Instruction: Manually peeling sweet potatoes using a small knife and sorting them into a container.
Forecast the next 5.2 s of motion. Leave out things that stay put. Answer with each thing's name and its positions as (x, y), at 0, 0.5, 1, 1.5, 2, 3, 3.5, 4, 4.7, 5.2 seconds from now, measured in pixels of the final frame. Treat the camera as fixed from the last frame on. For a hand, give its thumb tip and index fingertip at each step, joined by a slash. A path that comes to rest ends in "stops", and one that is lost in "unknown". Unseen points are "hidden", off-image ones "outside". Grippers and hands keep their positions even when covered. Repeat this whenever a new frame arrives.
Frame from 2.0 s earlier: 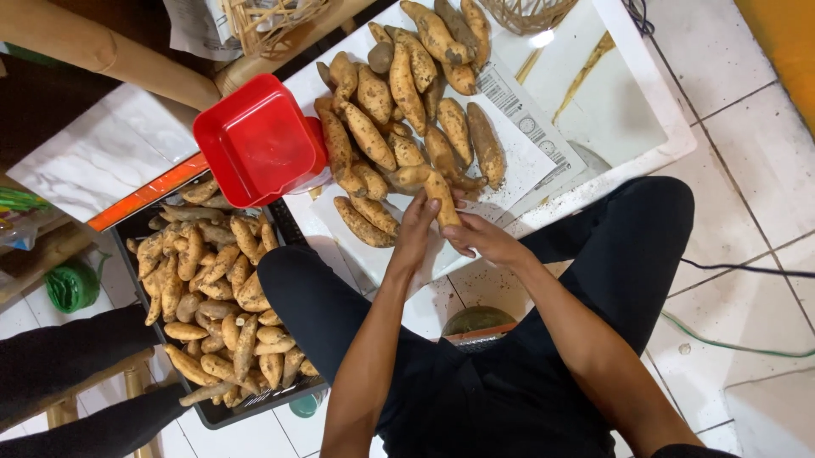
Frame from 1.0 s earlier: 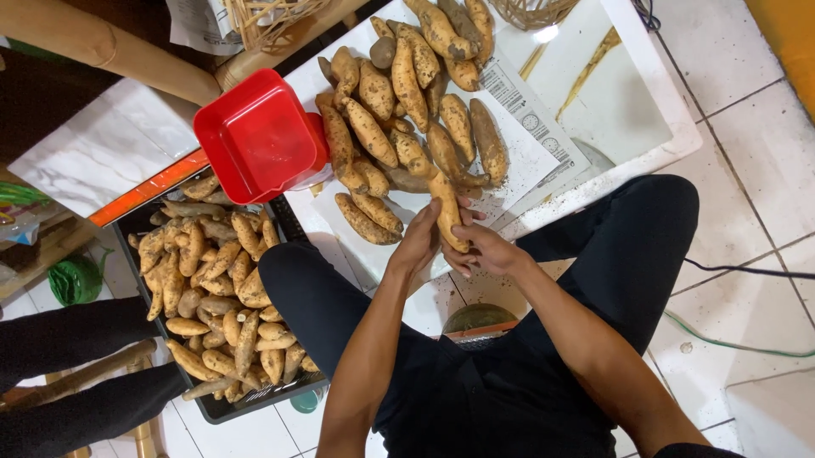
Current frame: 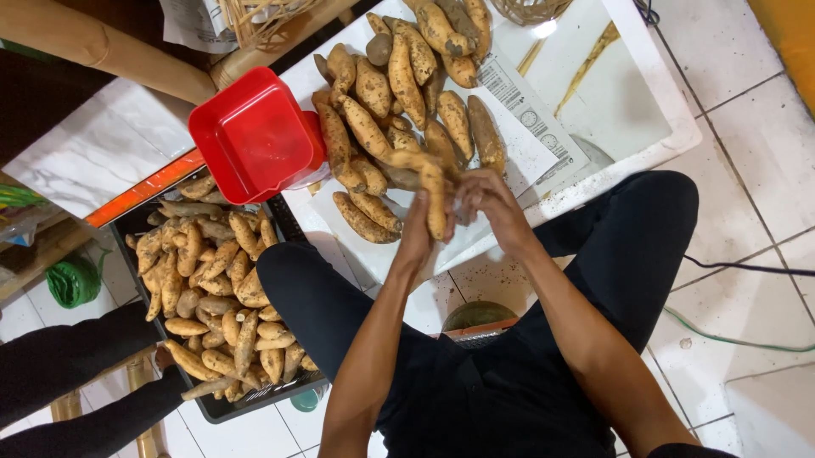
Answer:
long curved sweet potato: (432, 182) (477, 184) (494, 175) (430, 191) (425, 190) (414, 195) (404, 190) (405, 192) (395, 191) (408, 191)
left hand: (419, 191)/(441, 192) (470, 202)/(475, 233) (434, 197)/(453, 224) (441, 198)/(425, 173) (438, 191)/(427, 176) (429, 197)/(423, 186) (404, 185)/(393, 178) (397, 195)/(385, 195) (383, 186)/(372, 193) (407, 187)/(406, 171)
right hand: (471, 196)/(461, 176) (476, 183)/(465, 179) (519, 164)/(476, 181) (453, 204)/(442, 216) (471, 189)/(461, 186) (452, 205)/(448, 210) (464, 199)/(468, 230) (450, 211)/(444, 234) (448, 211)/(444, 225) (480, 187)/(471, 214)

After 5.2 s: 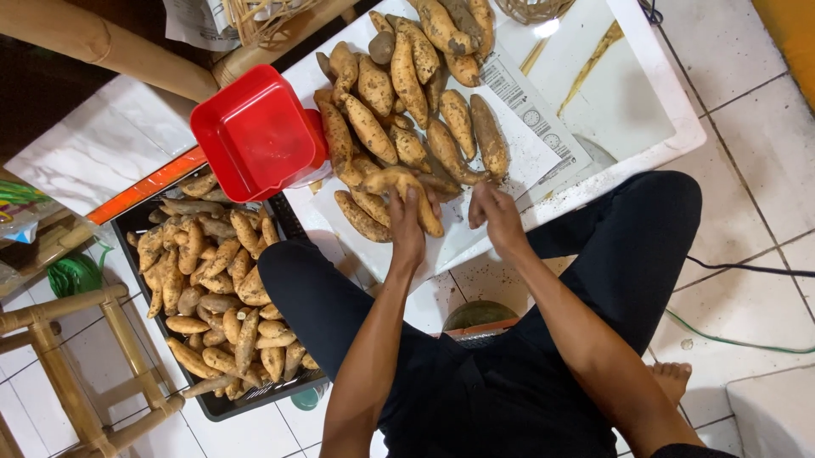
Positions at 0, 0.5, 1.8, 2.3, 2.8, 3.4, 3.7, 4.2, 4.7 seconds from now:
long curved sweet potato: (410, 190) (475, 193) (530, 161) (502, 170) (520, 167) (489, 180) (479, 185) (434, 216) (430, 227)
left hand: (409, 186)/(408, 170) (465, 203)/(480, 210) (460, 202)/(460, 197) (464, 202)/(463, 217) (445, 196)/(454, 200) (458, 201)/(452, 182) (436, 192)/(438, 172) (380, 181)/(411, 188) (405, 184)/(437, 179)
right hand: (482, 186)/(473, 213) (468, 193)/(469, 172) (509, 167)/(524, 146) (488, 179)/(492, 162) (511, 164)/(510, 154) (476, 190)/(474, 174) (505, 171)/(495, 166) (459, 224)/(449, 216) (446, 254)/(447, 266)

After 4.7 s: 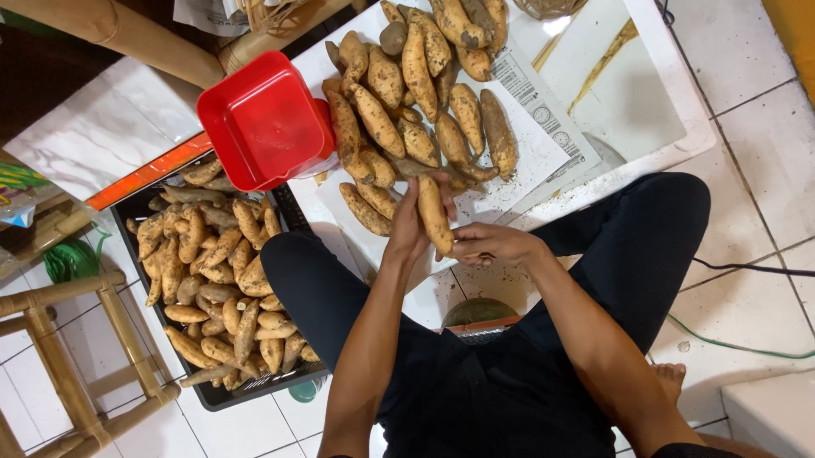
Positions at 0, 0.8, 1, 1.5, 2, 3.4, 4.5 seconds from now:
long curved sweet potato: (436, 221) (439, 227) (447, 225) (435, 201) (439, 235) (435, 232) (435, 210)
left hand: (412, 177)/(444, 173) (419, 180)/(442, 191) (436, 186)/(461, 186) (420, 173)/(429, 159) (408, 176)/(419, 203) (423, 174)/(429, 195) (436, 177)/(437, 167)
right hand: (451, 249)/(451, 261) (445, 266)/(458, 278) (450, 254)/(455, 271) (450, 223)/(451, 239) (457, 227)/(438, 265) (440, 255)/(449, 265) (434, 239)/(445, 238)

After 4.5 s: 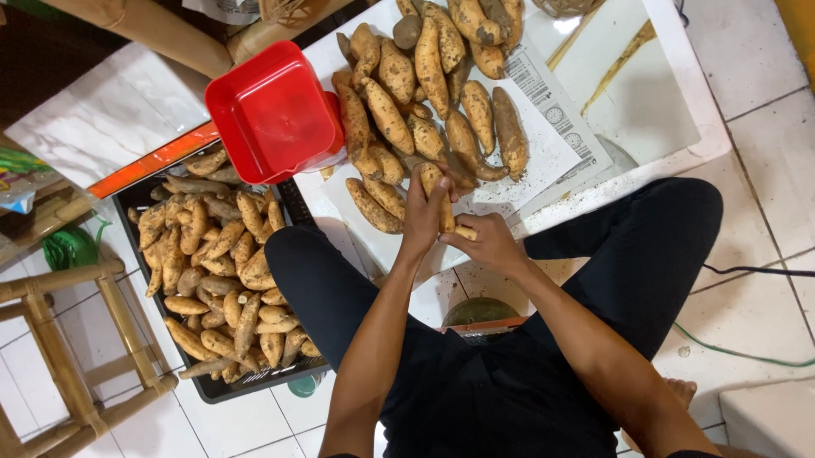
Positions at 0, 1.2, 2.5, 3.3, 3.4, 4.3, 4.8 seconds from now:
long curved sweet potato: (443, 210) (441, 216) (460, 206) (459, 207) (445, 207) (465, 184) (433, 191)
left hand: (446, 177)/(446, 166) (432, 174)/(442, 190) (470, 199)/(455, 165) (465, 193)/(446, 158) (447, 183)/(442, 165) (371, 176)/(396, 205) (426, 177)/(442, 171)
right hand: (441, 239)/(451, 238) (447, 241)/(447, 245) (458, 216)/(453, 199) (468, 215)/(449, 226) (461, 228)/(437, 218) (485, 205)/(470, 213) (473, 206)/(465, 226)

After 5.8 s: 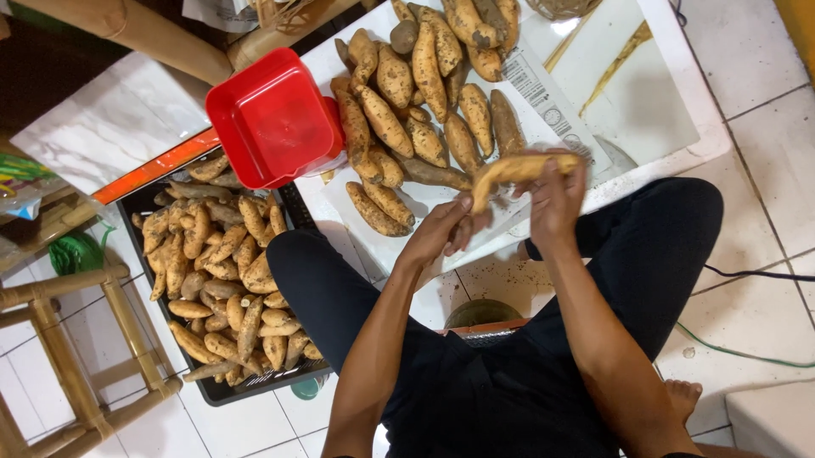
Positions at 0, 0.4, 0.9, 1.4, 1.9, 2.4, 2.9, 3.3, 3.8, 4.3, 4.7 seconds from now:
long curved sweet potato: (516, 169) (502, 187) (444, 195) (249, 83) (260, 91) (266, 97) (267, 96) (268, 99) (264, 113) stops
left hand: (465, 200)/(471, 224) (445, 192)/(455, 165) (450, 213)/(440, 180) (253, 98)/(236, 63) (262, 103)/(252, 79) (262, 109)/(254, 92) (264, 110)/(259, 79) (273, 112)/(257, 82) (275, 122)/(248, 96) (342, 152)/(330, 138) (458, 210)/(472, 201)
right hand: (555, 156)/(558, 150) (547, 158)/(532, 157) (570, 159)/(537, 156) (548, 161)/(512, 163) (542, 162)/(505, 167) (541, 163)/(503, 168) (541, 164)/(502, 170) (541, 164)/(502, 170) (540, 164)/(501, 170) (532, 162)/(513, 169) (516, 169)/(510, 186)

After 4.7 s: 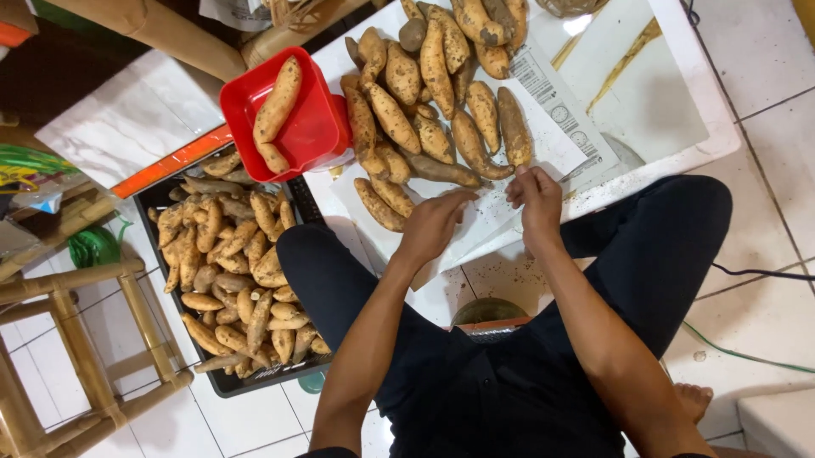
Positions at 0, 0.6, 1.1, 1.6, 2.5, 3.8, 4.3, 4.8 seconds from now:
short tapered sweet potato: (483, 113) (477, 104) (475, 104) (487, 147) (459, 209) (449, 199) (451, 205) (459, 206)
left hand: (463, 206)/(477, 197) (475, 209)/(478, 207) (477, 209)/(480, 205) (470, 195)/(448, 166) (467, 200)/(466, 182) (429, 186)/(433, 173) (426, 188)/(433, 184) (429, 186)/(443, 186)
right hand: (522, 167)/(515, 183) (475, 114)/(482, 84) (465, 106)/(477, 88) (488, 146)/(517, 106) (469, 203)/(456, 227) (448, 218)/(459, 194) (448, 216)/(453, 197) (447, 221)/(452, 207)

